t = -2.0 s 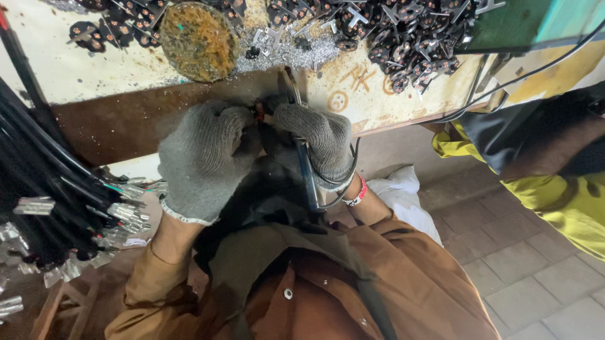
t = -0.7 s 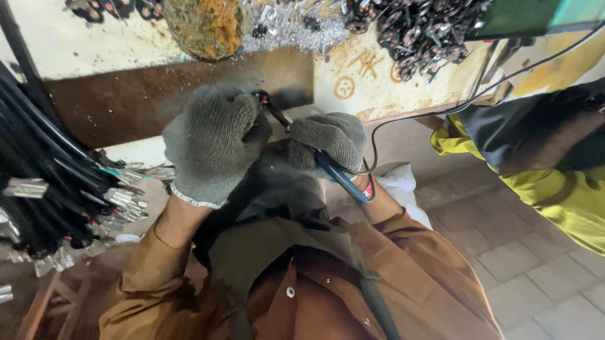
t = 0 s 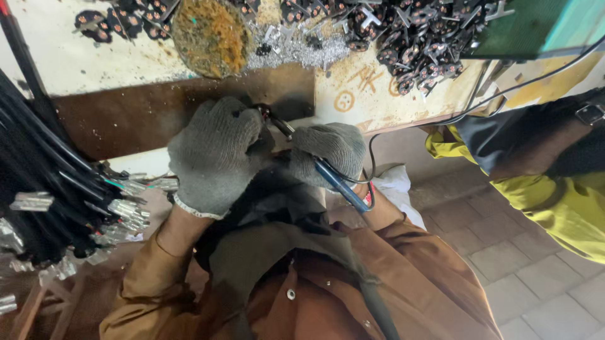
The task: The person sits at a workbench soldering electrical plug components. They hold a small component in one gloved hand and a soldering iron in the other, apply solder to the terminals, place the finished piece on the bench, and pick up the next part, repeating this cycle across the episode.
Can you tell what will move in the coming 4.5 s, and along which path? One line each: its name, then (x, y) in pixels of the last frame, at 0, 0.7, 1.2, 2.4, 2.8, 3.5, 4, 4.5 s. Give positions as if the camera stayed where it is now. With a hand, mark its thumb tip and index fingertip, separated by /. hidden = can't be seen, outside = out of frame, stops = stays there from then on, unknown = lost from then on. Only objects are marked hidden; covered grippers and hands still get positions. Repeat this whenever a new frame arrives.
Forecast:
blue-handled soldering iron: (316, 161) (311, 165) (375, 177) (290, 157) (380, 190) (342, 151) (305, 132) (344, 115)
round black plug insert: (262, 110) (261, 114) (236, 117) (241, 112) (243, 109) (272, 115) (264, 109) hidden
round black plug insert: hidden hidden hidden (296, 95) (292, 72) stops
black cable with colored wires: (168, 183) hidden hidden hidden hidden (176, 180) (258, 119) hidden
left hand: (266, 141)/(255, 130) (260, 129)/(251, 134) (241, 128)/(235, 128) (240, 126)/(234, 126) (246, 121)/(239, 125) (270, 140)/(262, 133) (248, 144)/(239, 115) (255, 82)/(255, 41)
right hand: (292, 154)/(297, 139) (288, 169)/(294, 150) (339, 164)/(347, 151) (288, 126)/(298, 90) (331, 155)/(338, 129) (308, 139)/(308, 140) (278, 116)/(285, 103) (316, 97)/(336, 68)

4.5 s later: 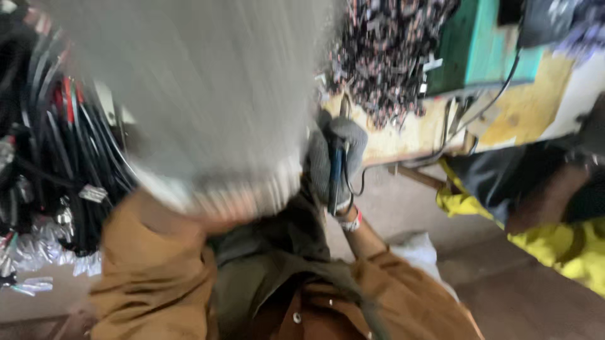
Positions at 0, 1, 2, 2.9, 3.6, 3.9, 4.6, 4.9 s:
blue-handled soldering iron: (339, 156) (349, 155) (318, 176) (317, 181) (338, 159) (325, 166) (323, 173) (319, 194)
round black plug insert: (287, 111) (287, 111) (287, 111) (287, 111) (287, 111) (283, 127) (260, 137) (261, 138)
black cable with colored wires: hidden (55, 235) (275, 181) (269, 178) (235, 126) (235, 114) (197, 179) (181, 205)
left hand: (253, 102)/(253, 76) (120, 184)/(131, 183) (265, 193)/(263, 190) (256, 184)/(256, 179) (232, 127)/(227, 129) (231, 124)/(222, 121) (250, 154)/(250, 146) (255, 158)/(255, 151)
right hand: (315, 142)/(330, 119) (334, 136)/(346, 130) (289, 172)/(284, 159) (269, 192)/(281, 172) (297, 139)/(313, 142) (289, 150)/(299, 134) (282, 180)/(297, 161) (299, 186)/(301, 173)

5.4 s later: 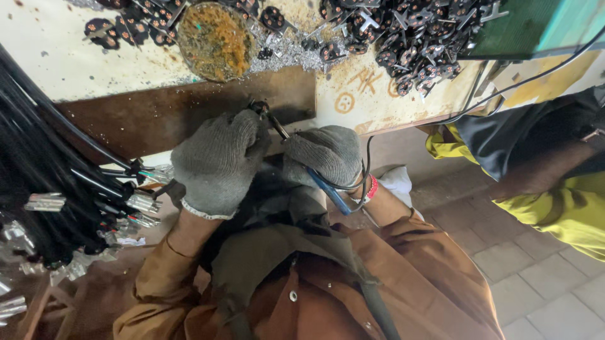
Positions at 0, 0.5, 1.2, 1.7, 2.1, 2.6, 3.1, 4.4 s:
blue-handled soldering iron: (307, 165) (315, 158) (311, 164) (314, 163) (370, 176) (310, 129) (283, 174) (326, 149)
round black plug insert: (258, 109) (259, 104) (259, 106) (260, 110) (251, 121) (256, 117) (262, 113) (246, 118)
black cable with colored wires: (164, 190) (166, 187) (166, 189) (166, 188) (167, 186) (168, 184) (171, 199) (263, 141)
left hand: (263, 127)/(253, 131) (262, 118)/(251, 121) (262, 125)/(253, 122) (260, 130)/(255, 127) (252, 128)/(245, 131) (266, 136)/(255, 129) (258, 125)/(248, 127) (257, 146)/(254, 144)
right hand: (294, 164)/(289, 148) (290, 150)/(296, 136) (295, 156)/(289, 144) (296, 159)/(300, 146) (311, 169)/(308, 161) (285, 117)/(286, 105) (272, 174)/(275, 161) (282, 165)/(309, 130)

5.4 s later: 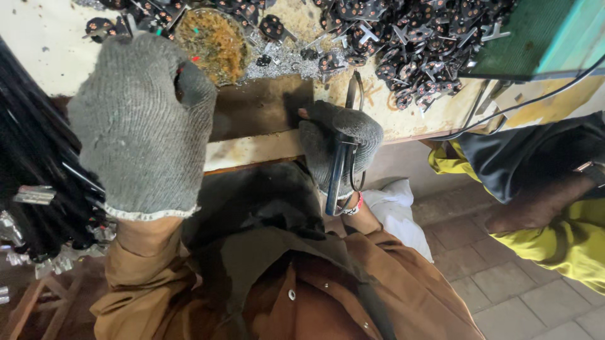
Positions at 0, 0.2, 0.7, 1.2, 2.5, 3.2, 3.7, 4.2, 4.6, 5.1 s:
blue-handled soldering iron: (342, 146) (340, 148) (307, 153) (310, 152) (317, 176) (317, 169) (310, 175) (318, 170) (315, 173) (358, 160)
round black plug insert: (174, 85) (149, 72) (268, 117) stops
black cable with colored wires: (193, 60) (178, 108) (267, 143) (276, 136) (170, 187) (164, 180) stops
left hand: (182, 76)/(177, 83) (183, 105)/(180, 107) (251, 150)/(252, 139) (264, 142)/(264, 131) (270, 137)/(264, 126) (264, 132)/(258, 124) (266, 134)/(258, 127) (267, 132)/(260, 126) (263, 132)/(259, 127) (259, 130)/(256, 120)
right hand: (308, 126)/(307, 115) (313, 121)/(307, 109) (282, 144)/(288, 131) (282, 155)/(297, 129) (293, 171)/(297, 153) (298, 154)/(301, 145) (295, 169)/(295, 156) (295, 156)/(301, 145) (290, 173)/(296, 151) (342, 145)/(334, 132)

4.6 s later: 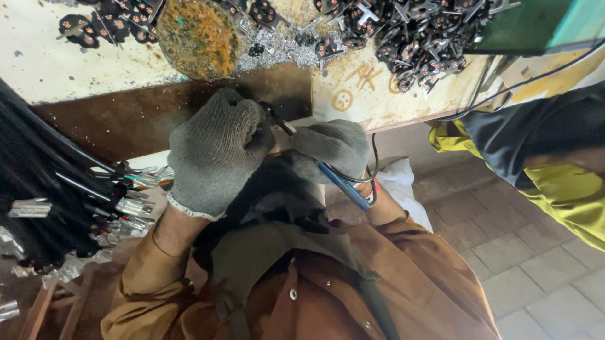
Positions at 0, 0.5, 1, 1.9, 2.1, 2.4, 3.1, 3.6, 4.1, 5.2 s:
blue-handled soldering iron: (317, 162) (360, 147) (310, 66) (313, 131) (281, 149) (379, 159) (320, 131) (357, 109) (362, 111) (378, 147)
round black plug insert: (264, 108) (263, 107) (244, 113) (241, 113) (244, 113) (241, 111) hidden hidden hidden hidden
black cable with colored wires: (164, 183) (163, 182) hidden hidden hidden hidden hidden (300, 154) hidden hidden
left hand: (261, 124)/(256, 120) (256, 122)/(253, 112) (245, 129)/(238, 120) (239, 124)/(232, 122) (245, 129)/(235, 122) (243, 122)/(236, 124) (275, 128)/(261, 121) (267, 174)/(258, 153) (160, 125)/(92, 109) (265, 190)/(271, 180)
right hand: (291, 164)/(296, 141) (343, 133)/(334, 119) (285, 45)/(300, 22) (279, 99)/(291, 87) (275, 109)/(274, 81) (307, 106)/(312, 78) (288, 117)/(297, 88) (311, 99)/(335, 68) (330, 95)/(350, 74) (314, 134)/(325, 103)

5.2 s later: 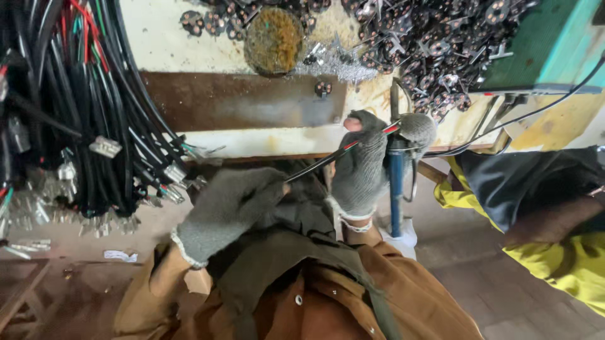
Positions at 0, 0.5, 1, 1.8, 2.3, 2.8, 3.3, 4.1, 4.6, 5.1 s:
blue-handled soldering iron: (396, 156) (352, 167) (349, 160) (337, 162) (366, 156) (350, 141) (346, 139) (350, 177) (333, 176) (333, 178)
round black plug insert: (322, 89) (322, 89) (322, 89) (322, 89) (322, 89) (317, 92) (314, 98) (300, 108) stops
black cable with colored wires: (307, 170) (283, 145) (288, 149) (284, 146) (306, 159) (251, 92) (267, 89) (290, 119) (290, 121) hidden
left hand: (288, 188)/(292, 184) (272, 153)/(273, 143) (273, 159)/(276, 146) (278, 153)/(274, 140) (302, 158)/(300, 150) (263, 94)/(253, 84) (261, 95)/(253, 89) (285, 124)/(285, 115) (284, 128)/(284, 121) (297, 121)/(293, 118)
right hand: (341, 138)/(352, 115) (327, 146)/(323, 143) (298, 159)/(316, 149) (296, 162)/(315, 139) (316, 158)/(326, 148) (316, 115)/(343, 105) (307, 121)/(339, 108) (335, 155)/(333, 143) (309, 174)/(321, 157) (311, 176)/(318, 155)

